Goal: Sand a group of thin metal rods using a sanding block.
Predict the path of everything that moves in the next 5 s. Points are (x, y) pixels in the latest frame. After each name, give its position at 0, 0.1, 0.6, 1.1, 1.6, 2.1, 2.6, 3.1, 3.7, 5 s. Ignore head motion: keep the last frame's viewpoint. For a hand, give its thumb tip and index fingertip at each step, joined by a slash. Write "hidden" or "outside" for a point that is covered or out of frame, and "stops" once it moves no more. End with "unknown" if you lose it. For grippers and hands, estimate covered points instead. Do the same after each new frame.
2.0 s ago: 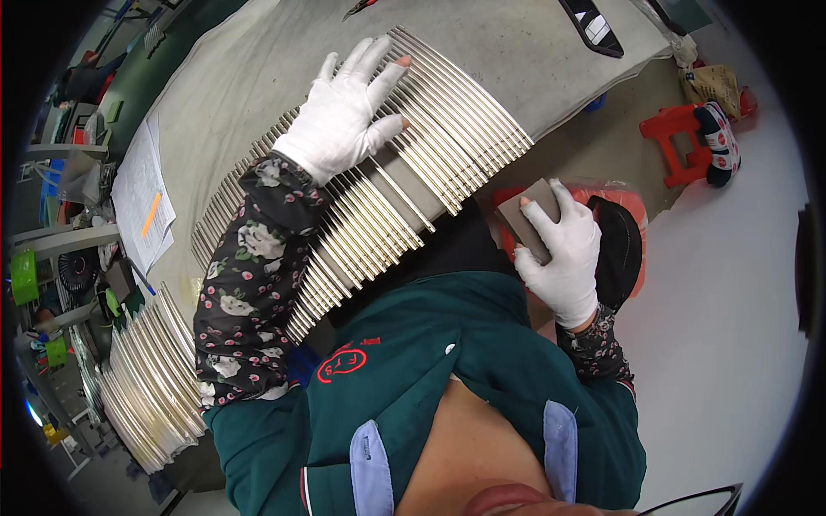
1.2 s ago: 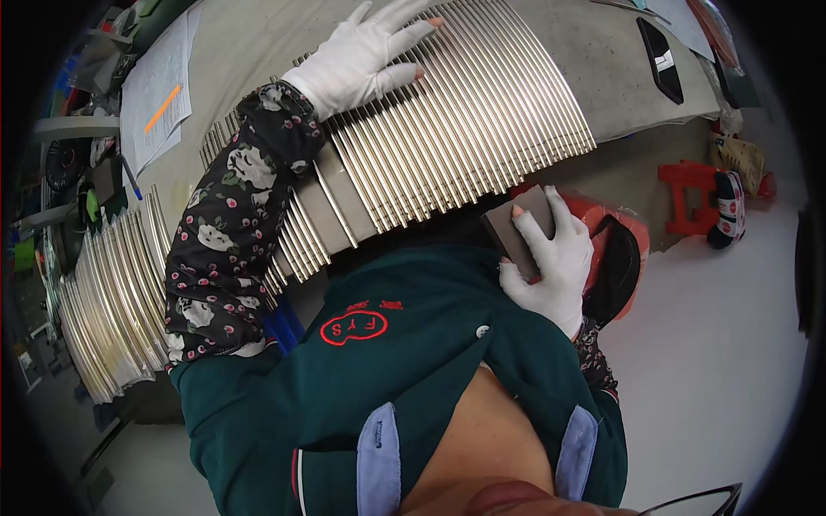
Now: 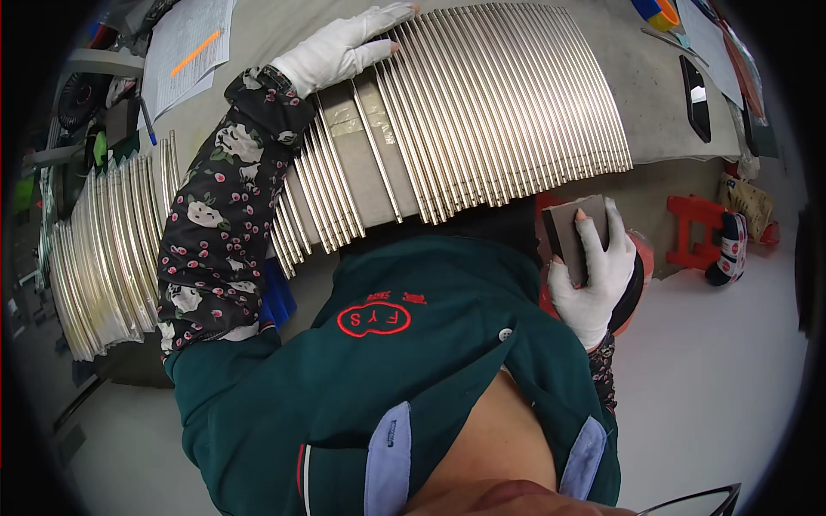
grey-brown sanding block: (577, 239) (576, 237) (518, 184) (534, 229) (548, 241) (569, 211) (562, 229) (510, 198) (471, 212) (439, 227)
group of thin metal rods: (452, 114) (452, 112) (447, 124) (450, 121) (450, 121) (400, 118) (455, 108) (448, 110) (451, 109) (457, 109)
left hand: (387, 58)/(397, 14) (389, 59)/(400, 13) (463, 62)/(442, 10) (463, 60)/(446, 7) (472, 57)/(456, 2) (286, 162)/(292, 89) (422, 112)/(445, 51) (367, 102)/(381, 52) (377, 81)/(371, 28) (386, 68)/(363, 16)
right hand: (561, 261)/(581, 214) (558, 260)/(580, 211) (503, 205)/(517, 150) (521, 269)/(537, 216) (542, 264)/(552, 211) (563, 225)/(580, 169) (551, 242)/(572, 188) (516, 217)/(523, 160) (482, 242)/(488, 175) (465, 268)/(461, 209)

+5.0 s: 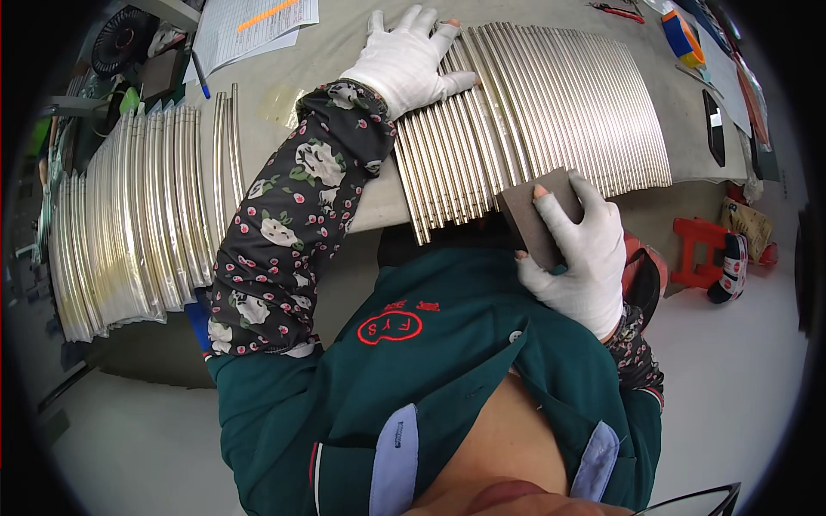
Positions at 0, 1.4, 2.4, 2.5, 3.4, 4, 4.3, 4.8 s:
grey-brown sanding block: (541, 217) (625, 211) (630, 202) (632, 203) (667, 118) (674, 122) stops
group of thin metal rods: (529, 119) (534, 117) (531, 114) (533, 115) (534, 111) (511, 110) (513, 106) (497, 110)
left hand: (472, 69)/(450, 17) (473, 36)/outside (462, 44)/(436, 15) (462, 43)/(436, 15) (484, 226)/(518, 154) (427, 269)/(460, 173) (440, 267)/(465, 179) (427, 260)/(447, 175)
right hand: (534, 264)/(544, 206) (609, 232)/(633, 182) (616, 225)/(637, 176) (619, 224)/(640, 176) (641, 115)/(677, 92) (478, 246)/(457, 149) (486, 250)/(461, 153) (455, 223)/(448, 128)

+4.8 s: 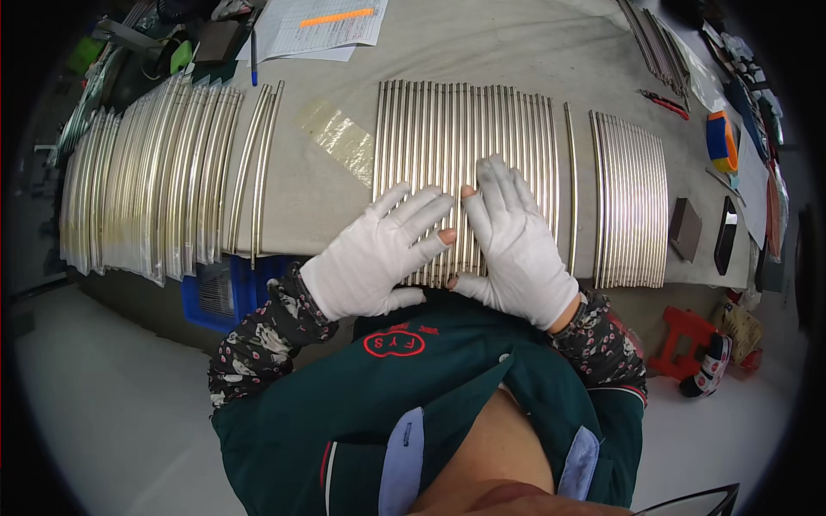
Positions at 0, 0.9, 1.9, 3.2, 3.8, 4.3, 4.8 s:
group of thin metal rods: (519, 183) (496, 199) (515, 191) (506, 185) (507, 184) (494, 182) (490, 181)
left hand: (415, 301)/(455, 232) (350, 189)/(349, 111) (340, 188)/(337, 120) (352, 193)/(345, 125) (408, 235)/(388, 152) (474, 291)/(499, 216) (474, 291)/(504, 214)
right hand: (450, 276)/(469, 188) (583, 287)/(618, 165) (619, 265)/(654, 231) (623, 252)/(627, 238) (558, 285)/(593, 214) (486, 294)/(506, 218) (494, 287)/(507, 218)

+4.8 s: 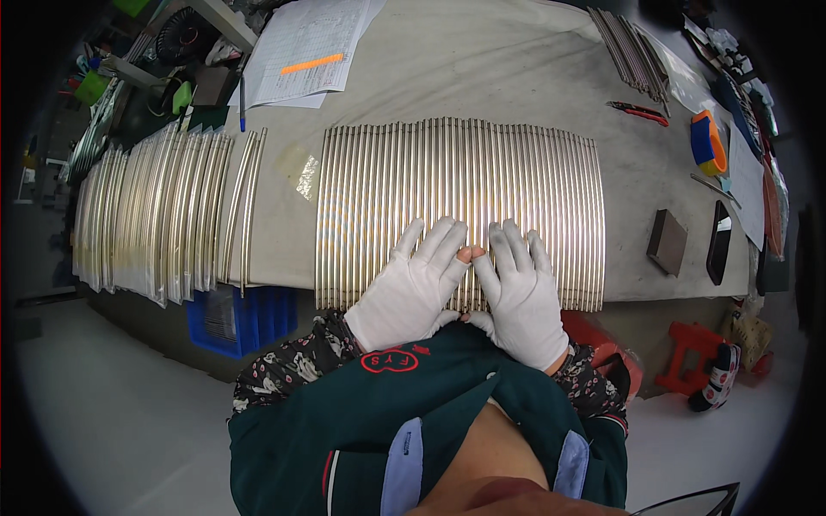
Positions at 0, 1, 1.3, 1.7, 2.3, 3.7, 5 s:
left hand: (450, 319)/(473, 245) (419, 322)/(441, 260) (419, 326)/(442, 259) (403, 163)/(408, 102) (403, 49)/(383, 32) (365, 71)/(346, 47) (395, 208)/(392, 152)

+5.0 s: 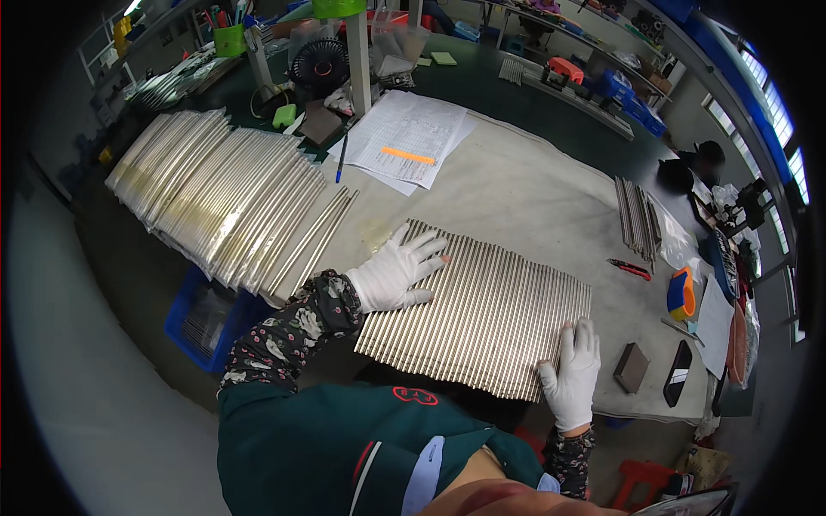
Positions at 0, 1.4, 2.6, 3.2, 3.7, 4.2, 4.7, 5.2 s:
left hand: (433, 299)/(444, 256) (433, 300)/(441, 258) (426, 300)/(440, 256) (446, 408)/(492, 364) (451, 398)/(493, 361) (456, 400)/(493, 363) (419, 400)/(453, 351) (411, 390)/(451, 341)
right hand: (530, 366)/(564, 326) (537, 359)/(569, 330) (538, 358)/(570, 330) (477, 406)/(519, 346) (481, 406)/(521, 345) (474, 402)/(503, 348) (457, 406)/(482, 348) (448, 393)/(466, 339)

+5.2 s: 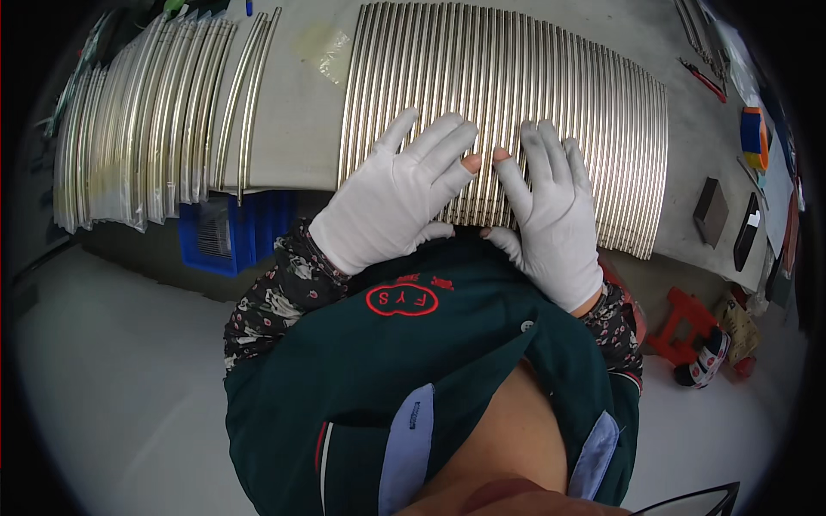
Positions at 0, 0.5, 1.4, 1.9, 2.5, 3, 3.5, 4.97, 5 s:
group of thin metal rods: (506, 119) (511, 122) (522, 128) (531, 126) (540, 138) (547, 134) (544, 138) (552, 141) (552, 141)
left hand: (437, 236)/(478, 161) (432, 227)/(484, 151) (413, 222)/(482, 142) (484, 251)/(575, 175) (592, 115)/(629, 67) (591, 65)/(613, 42) (590, 70)/(619, 56) (638, 143)/(666, 136) (639, 144)/(667, 136)
right hand: (488, 233)/(500, 156) (485, 223)/(502, 150) (591, 234)/(640, 169) (600, 254)/(658, 212) (599, 259)/(656, 214) (608, 265)/(661, 228) (608, 265)/(659, 227) (620, 253)/(669, 231) (619, 252)/(669, 230)

